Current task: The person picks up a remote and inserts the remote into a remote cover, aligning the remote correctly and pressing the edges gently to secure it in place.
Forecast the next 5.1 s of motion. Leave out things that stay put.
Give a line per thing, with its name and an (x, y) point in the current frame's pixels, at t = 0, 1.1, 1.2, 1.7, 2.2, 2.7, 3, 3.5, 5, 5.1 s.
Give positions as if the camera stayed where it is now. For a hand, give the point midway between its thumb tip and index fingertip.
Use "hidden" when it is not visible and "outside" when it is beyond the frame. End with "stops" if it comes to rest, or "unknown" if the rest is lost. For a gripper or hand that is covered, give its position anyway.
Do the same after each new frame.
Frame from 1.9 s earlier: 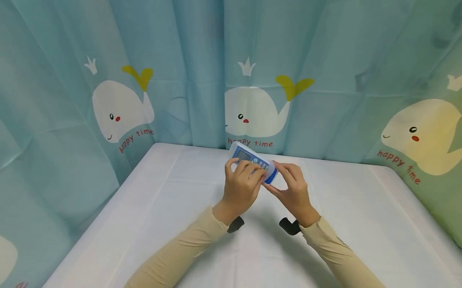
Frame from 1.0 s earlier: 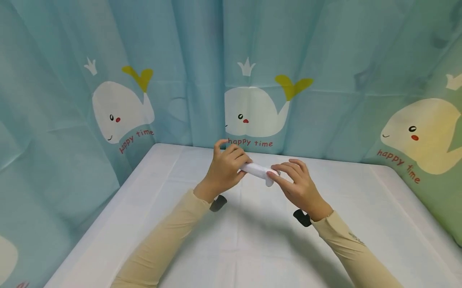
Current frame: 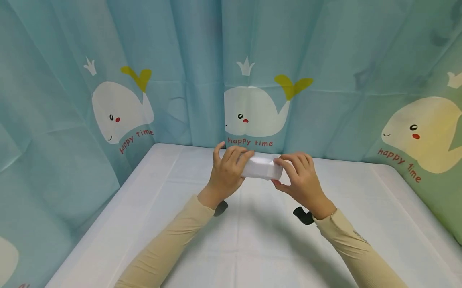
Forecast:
white and blue remote control: (253, 165) (249, 166) (250, 157) (257, 148) (257, 150) (254, 157) (252, 162) (251, 158) (255, 159) (254, 160)
translucent silicone remote cover: (253, 165) (247, 165) (249, 157) (255, 148) (255, 149) (254, 157) (251, 161) (250, 157) (255, 159) (254, 160)
left hand: (250, 160) (266, 162) (265, 161) (257, 163) (262, 169) (263, 162) (266, 160) (267, 161) (257, 155) (255, 156)

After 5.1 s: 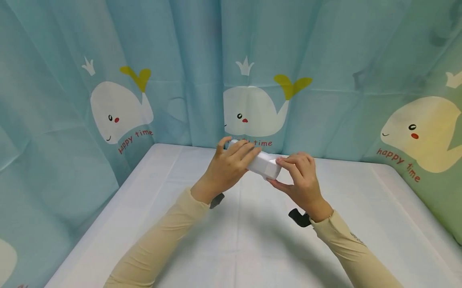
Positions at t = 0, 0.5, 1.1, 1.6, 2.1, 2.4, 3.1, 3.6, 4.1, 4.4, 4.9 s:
white and blue remote control: (254, 160) (243, 170) (247, 181) (242, 178) (243, 185) (245, 185) (247, 189) (247, 179) (248, 182) (250, 178) (251, 180)
translucent silicone remote cover: (254, 160) (244, 170) (249, 182) (245, 179) (246, 186) (247, 186) (248, 190) (249, 180) (250, 182) stops
left hand: (254, 156) (243, 170) (249, 182) (241, 179) (243, 186) (245, 187) (246, 190) (246, 181) (247, 180) (249, 179) (251, 179)
right hand: (274, 170) (278, 185) (275, 195) (278, 196) (273, 197) (274, 201) (278, 194) (273, 196) (275, 194) (276, 190) (273, 189)

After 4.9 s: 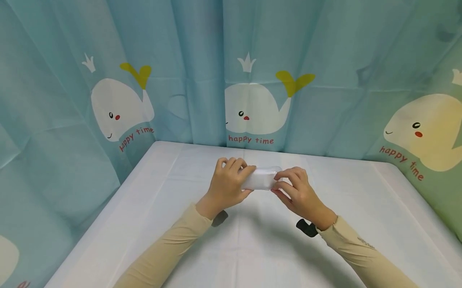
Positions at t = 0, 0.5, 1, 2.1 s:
white and blue remote control: (253, 178) (256, 177) (261, 177) (262, 170)
translucent silicone remote cover: (254, 178) (257, 177) (261, 179) (262, 170)
left hand: (253, 177) (250, 171) (247, 181) (248, 160)
right hand: (274, 188) (273, 179) (285, 186) (270, 182)

